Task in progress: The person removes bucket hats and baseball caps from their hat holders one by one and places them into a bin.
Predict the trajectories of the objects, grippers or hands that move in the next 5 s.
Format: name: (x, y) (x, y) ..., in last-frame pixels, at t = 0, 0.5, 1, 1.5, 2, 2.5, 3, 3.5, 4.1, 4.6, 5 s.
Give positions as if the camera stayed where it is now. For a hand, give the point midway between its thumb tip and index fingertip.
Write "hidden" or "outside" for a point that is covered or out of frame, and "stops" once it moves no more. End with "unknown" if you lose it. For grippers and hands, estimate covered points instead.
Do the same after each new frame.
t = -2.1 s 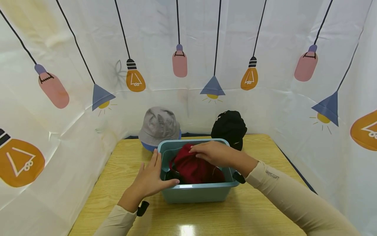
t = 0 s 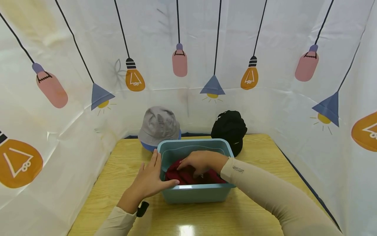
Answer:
right hand: (185, 177) (185, 178) (184, 179) (184, 179) (186, 180) (183, 181) (184, 168) (188, 164) (192, 153) (199, 144) (207, 136)

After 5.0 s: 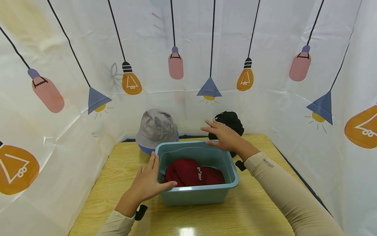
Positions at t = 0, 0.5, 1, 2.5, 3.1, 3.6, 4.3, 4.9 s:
right hand: (204, 137) (213, 129) (220, 126) (230, 126) (233, 125) (238, 124) (242, 120) (244, 113)

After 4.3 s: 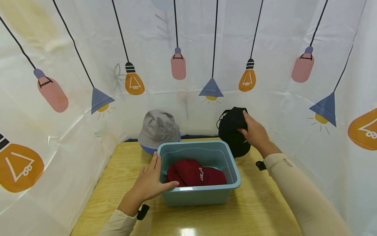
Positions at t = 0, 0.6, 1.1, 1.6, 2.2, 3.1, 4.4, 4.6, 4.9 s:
black baseball cap: (234, 131) (236, 126) (235, 122) (232, 116) (228, 113) (218, 119) (207, 147) (205, 154) (202, 160)
right hand: (244, 121) (246, 114) (246, 108) (244, 102) (241, 99) (229, 104) (210, 132) (206, 138) (201, 145)

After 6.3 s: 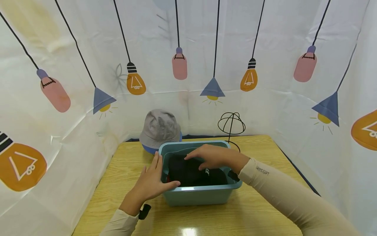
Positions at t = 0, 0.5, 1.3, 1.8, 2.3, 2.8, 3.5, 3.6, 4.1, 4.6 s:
black baseball cap: (193, 172) (190, 175) (189, 178) (189, 180) (189, 180) (189, 178) (192, 179) (192, 179) (191, 177) (194, 173)
right hand: (192, 167) (188, 176) (183, 183) (181, 186) (183, 187) (182, 183) (176, 183) (176, 184) (180, 179) (191, 170)

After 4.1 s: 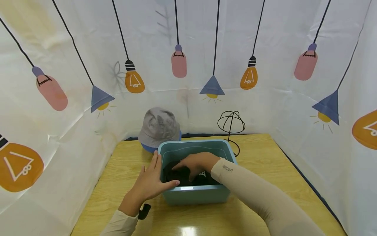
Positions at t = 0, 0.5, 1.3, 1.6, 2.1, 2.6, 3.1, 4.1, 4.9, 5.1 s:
right hand: (180, 179) (190, 169) (208, 160) (214, 160) (219, 162) (220, 164) (224, 161) (226, 162) stops

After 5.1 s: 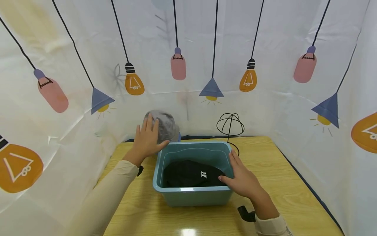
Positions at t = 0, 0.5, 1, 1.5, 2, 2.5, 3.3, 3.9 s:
gray bucket hat: (163, 127) (163, 127) (163, 127) (163, 127) (166, 128) (167, 126) (165, 117) (164, 112)
left hand: (162, 131) (165, 122) (164, 119) (163, 117) (162, 119) (161, 114) (159, 105) (155, 98)

